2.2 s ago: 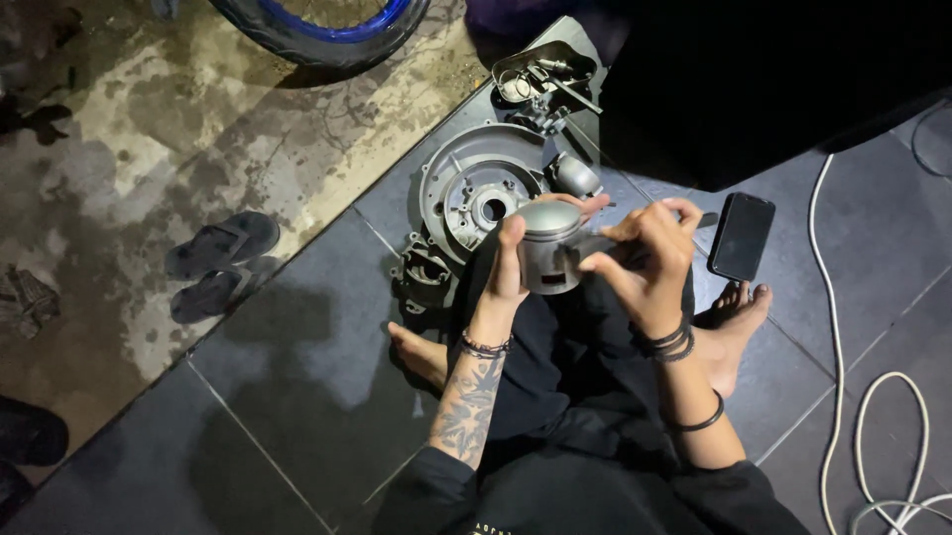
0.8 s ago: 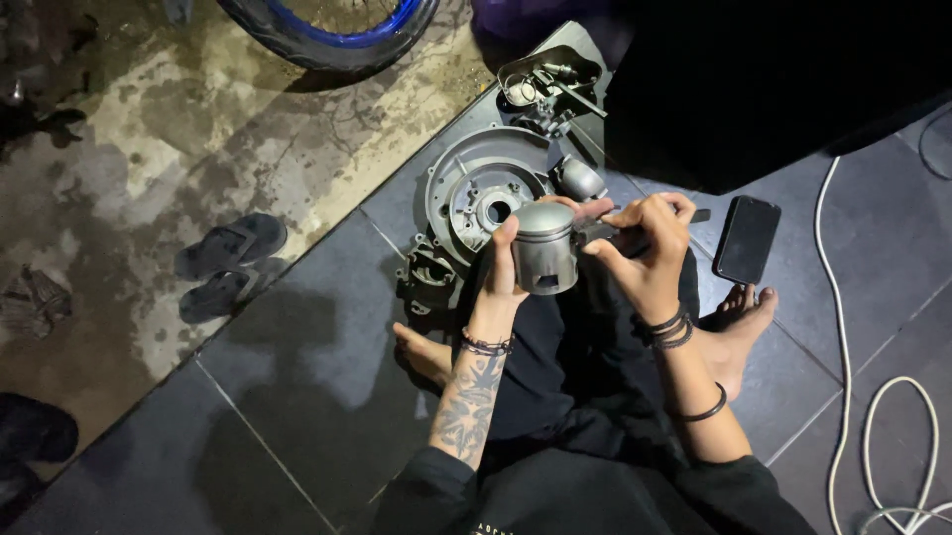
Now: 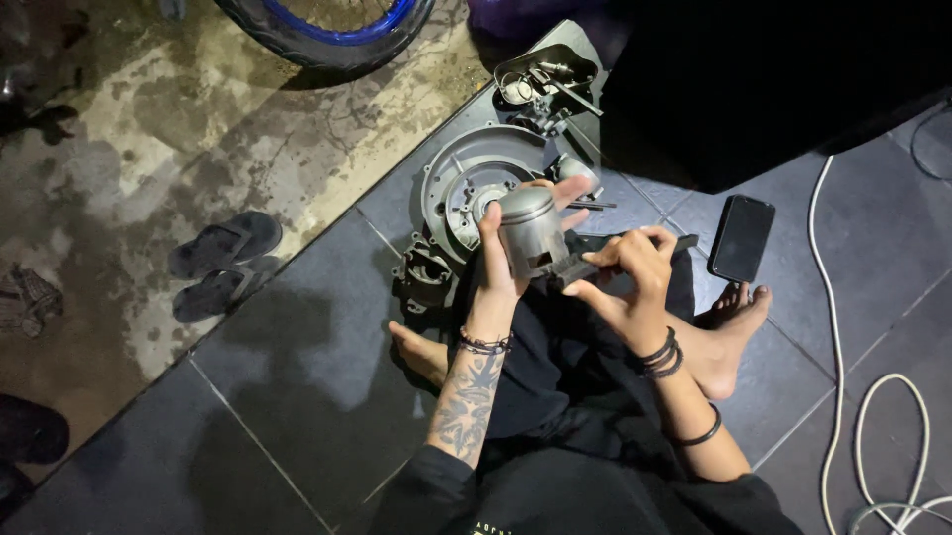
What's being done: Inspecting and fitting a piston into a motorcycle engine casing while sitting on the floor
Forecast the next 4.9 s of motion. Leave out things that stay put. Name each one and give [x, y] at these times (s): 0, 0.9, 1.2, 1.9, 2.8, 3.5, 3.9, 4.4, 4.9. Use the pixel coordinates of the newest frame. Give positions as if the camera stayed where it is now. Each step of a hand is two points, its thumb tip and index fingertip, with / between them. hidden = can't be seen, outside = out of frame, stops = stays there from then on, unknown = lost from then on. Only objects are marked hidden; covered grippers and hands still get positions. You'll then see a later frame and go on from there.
long dark-handled brush: [619, 259] [621, 238] [639, 224] [649, 231] [650, 220] [643, 212] [649, 191] [629, 220] [650, 194]
left hand: [497, 201]/[547, 184] [492, 205]/[543, 188] [508, 212]/[555, 188] [518, 203]/[543, 179] [512, 218]/[532, 185] [536, 227]/[545, 189] [533, 228]/[544, 189] [528, 227]/[544, 189] [525, 227]/[541, 190]
right hand: [559, 289]/[591, 261] [557, 263]/[593, 242] [572, 248]/[607, 230] [570, 266]/[604, 240] [565, 272]/[609, 242] [551, 271]/[595, 242] [558, 253]/[604, 225] [538, 277]/[584, 249] [556, 249]/[599, 222]

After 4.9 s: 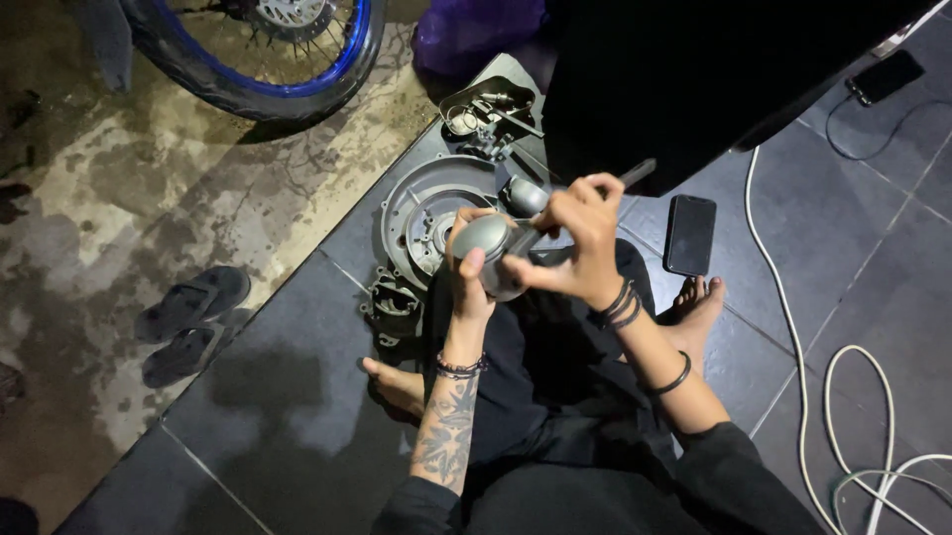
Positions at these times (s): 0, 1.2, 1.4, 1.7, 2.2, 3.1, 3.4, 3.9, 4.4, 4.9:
silver piston: [489, 254] [488, 248] [497, 253] [491, 252] [501, 245] [515, 250] [509, 249] [503, 241] [517, 245] [515, 246]
long dark-handled brush: [580, 204] [569, 234] [588, 204] [583, 214] [595, 195] [602, 232] [602, 238] stops
left hand: [473, 248]/[487, 212] [471, 234]/[493, 208] [480, 239]/[499, 210] [474, 241]/[495, 212] [522, 270]/[494, 206] [525, 265]/[510, 215] [515, 258]/[502, 208] [512, 256]/[496, 211] [535, 259]/[513, 215] [540, 258]/[516, 212]
right hand: [502, 265]/[539, 235] [493, 285]/[529, 256] [505, 259]/[546, 233] [501, 272]/[545, 244] [531, 222]/[564, 200] [546, 220]/[553, 216] [545, 230]/[551, 225] [543, 228]/[550, 225] [554, 223]/[560, 221] [556, 224]/[558, 222]

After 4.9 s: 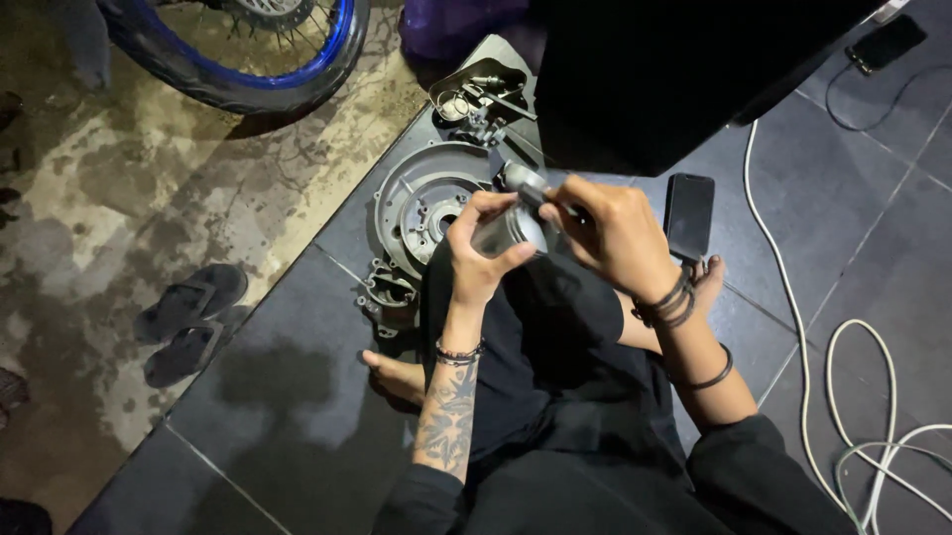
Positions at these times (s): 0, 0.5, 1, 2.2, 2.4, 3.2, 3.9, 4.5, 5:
long dark-handled brush: [598, 229] [603, 236] [613, 245] [606, 256] [593, 240] [597, 252] [595, 246] [597, 239] [590, 235]
left hand: [536, 246]/[510, 200] [519, 237]/[487, 189] [531, 247]/[484, 195] [500, 246]/[470, 198] [522, 258]/[491, 202] [494, 247]/[471, 201] [507, 250]/[476, 206] [515, 259]/[483, 211] [493, 256]/[473, 204]
right hand: [551, 211]/[553, 209] [549, 223]/[550, 218] [558, 232]/[559, 226] [553, 248]/[550, 243] [538, 229]/[538, 227] [536, 237]/[534, 231] [537, 231]/[538, 230] [538, 221]/[540, 219] [537, 219]/[537, 218]

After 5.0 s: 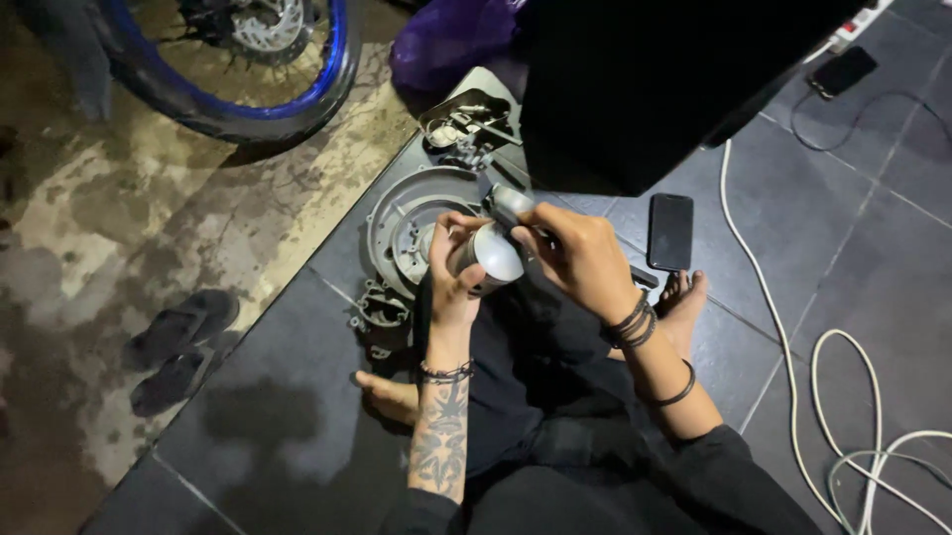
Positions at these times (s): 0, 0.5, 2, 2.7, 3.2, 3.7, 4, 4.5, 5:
silver piston: [488, 257] [494, 261] [490, 259] [458, 226] [499, 242] [500, 255] [480, 246] stops
long dark-handled brush: [573, 248] [583, 253] [589, 255] [557, 252] [553, 228] [576, 225] [549, 250] [675, 264] [666, 269]
left hand: [482, 271]/[462, 222] [500, 274]/[474, 225] [496, 272]/[465, 228] [410, 217]/[471, 194] [468, 227]/[490, 192] [476, 241]/[507, 205] [442, 235]/[483, 199] [435, 233]/[481, 199] [433, 234]/[481, 200]
right hand: [522, 234]/[523, 233] [532, 238]/[531, 234] [537, 243]/[534, 241] [536, 236]/[533, 226] [517, 249]/[537, 227] [507, 263]/[541, 236] [513, 287]/[545, 235] [645, 253]/[659, 241] [635, 260]/[650, 239]

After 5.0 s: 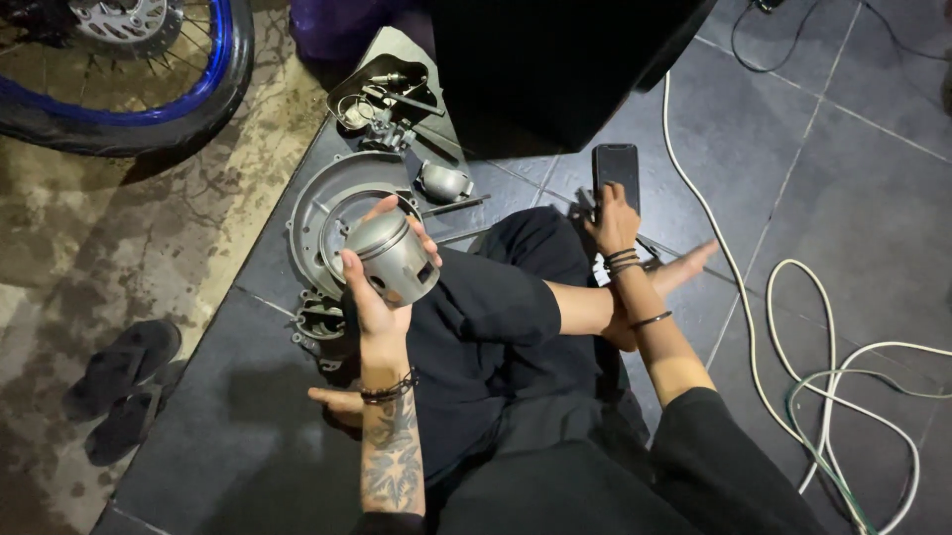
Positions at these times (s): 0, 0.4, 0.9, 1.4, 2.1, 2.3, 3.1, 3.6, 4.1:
long dark-handled brush: [619, 226] [529, 177] [479, 211] [479, 215] [444, 285] [443, 268] [474, 240] [472, 238] [476, 207]
left hand: [336, 253]/[390, 201] [334, 254]/[386, 198] [338, 259]/[393, 201] [337, 261]/[392, 203] [379, 279]/[397, 203] [384, 280]/[400, 204] [338, 268]/[386, 207] stops
right hand: [587, 221]/[599, 196] [506, 194]/[533, 155] [458, 219]/[481, 174] [457, 226]/[479, 183] [446, 291]/[437, 270] [450, 285]/[442, 255] [396, 304]/[431, 266] [395, 301]/[431, 268] [395, 276]/[434, 244]

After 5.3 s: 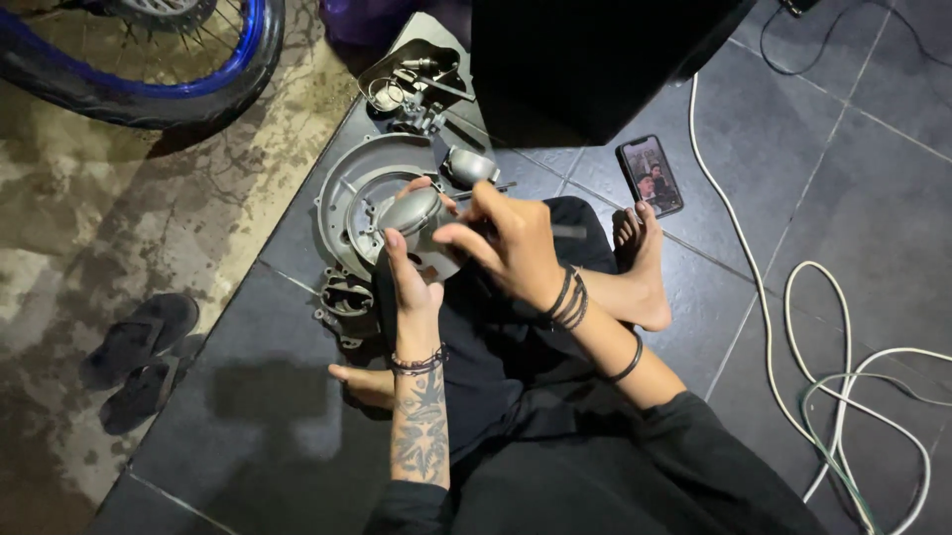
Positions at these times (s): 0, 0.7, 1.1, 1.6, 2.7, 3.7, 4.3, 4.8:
silver piston: [419, 232] [417, 232] [421, 225] [434, 231] [441, 228] [441, 231] [425, 227] [439, 234]
long dark-handled brush: [513, 224] [475, 249] [476, 245] [483, 226] [493, 220] [492, 226] [484, 249] [488, 227]
left hand: [379, 233]/[420, 181] [374, 233]/[415, 178] [386, 224]/[418, 177] [399, 224]/[431, 178] [404, 217]/[442, 176] [397, 223]/[442, 180] [386, 218]/[434, 177] [397, 225]/[439, 181]
right hand: [436, 238]/[469, 223] [463, 250]/[466, 240] [461, 242]/[463, 233] [462, 225]/[467, 218] [478, 222]/[483, 216] [477, 230]/[482, 225] [464, 246]/[466, 241] [471, 225]/[473, 218]

